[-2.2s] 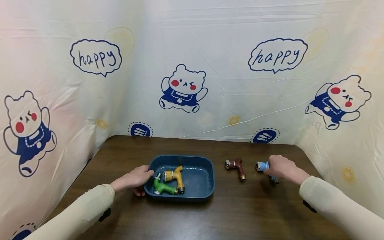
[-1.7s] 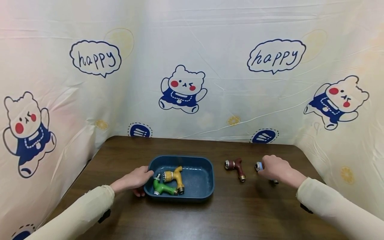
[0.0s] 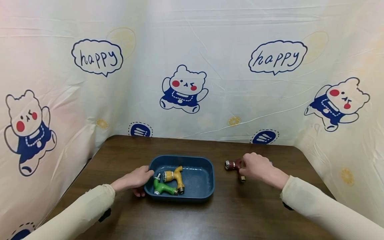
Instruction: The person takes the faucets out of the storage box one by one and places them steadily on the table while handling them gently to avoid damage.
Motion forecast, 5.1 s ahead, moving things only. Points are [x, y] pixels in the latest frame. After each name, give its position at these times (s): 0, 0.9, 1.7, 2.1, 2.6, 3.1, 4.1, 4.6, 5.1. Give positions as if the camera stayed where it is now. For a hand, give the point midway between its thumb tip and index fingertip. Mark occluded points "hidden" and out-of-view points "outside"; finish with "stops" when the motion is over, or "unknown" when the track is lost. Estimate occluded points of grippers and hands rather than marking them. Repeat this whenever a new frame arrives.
right hand: [240, 171] [227, 168] [221, 167] [217, 166] [210, 165] [200, 167] [190, 172] [188, 172] [185, 172]

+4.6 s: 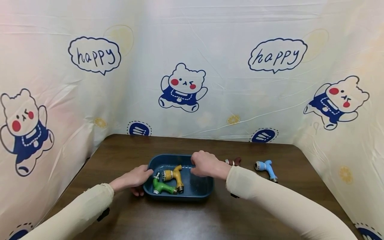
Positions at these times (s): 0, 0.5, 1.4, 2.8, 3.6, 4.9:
right hand: [187, 172] [184, 171] [180, 173] [172, 177] [172, 178] [182, 180]

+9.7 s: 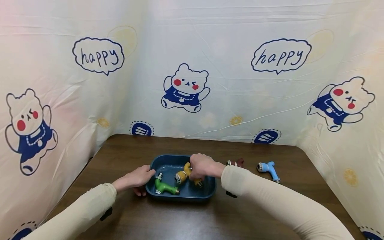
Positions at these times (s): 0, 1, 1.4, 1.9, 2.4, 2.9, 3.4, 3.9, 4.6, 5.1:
yellow faucet: [187, 173] [190, 172] [192, 172] [194, 173] [195, 173] [197, 172] [199, 174] [202, 175] [206, 175] [209, 174]
right hand: [186, 176] [189, 176] [190, 177] [193, 176] [194, 177] [198, 178] [200, 180] [203, 182] [206, 181] [210, 181]

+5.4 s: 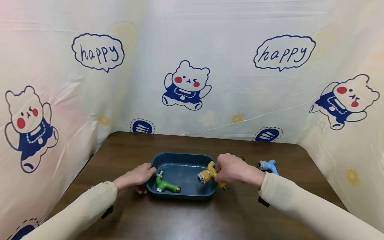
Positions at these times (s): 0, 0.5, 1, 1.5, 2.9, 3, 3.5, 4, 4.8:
yellow faucet: [212, 173] [216, 174] [220, 174] [222, 176] [229, 183] [230, 184] [232, 186] [236, 190] [238, 195]
right hand: [212, 180] [215, 181] [220, 182] [224, 183] [231, 190] [231, 191] [232, 193] [235, 198] [238, 204]

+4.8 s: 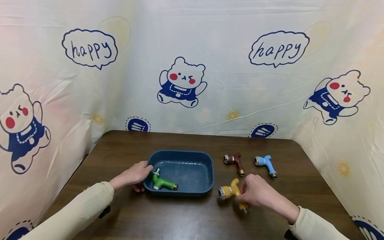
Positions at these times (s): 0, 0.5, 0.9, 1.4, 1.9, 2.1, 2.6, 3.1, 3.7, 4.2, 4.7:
yellow faucet: [235, 191] [237, 192] [238, 192] [240, 195] stops
right hand: [235, 200] [237, 200] [239, 201] [240, 205] stops

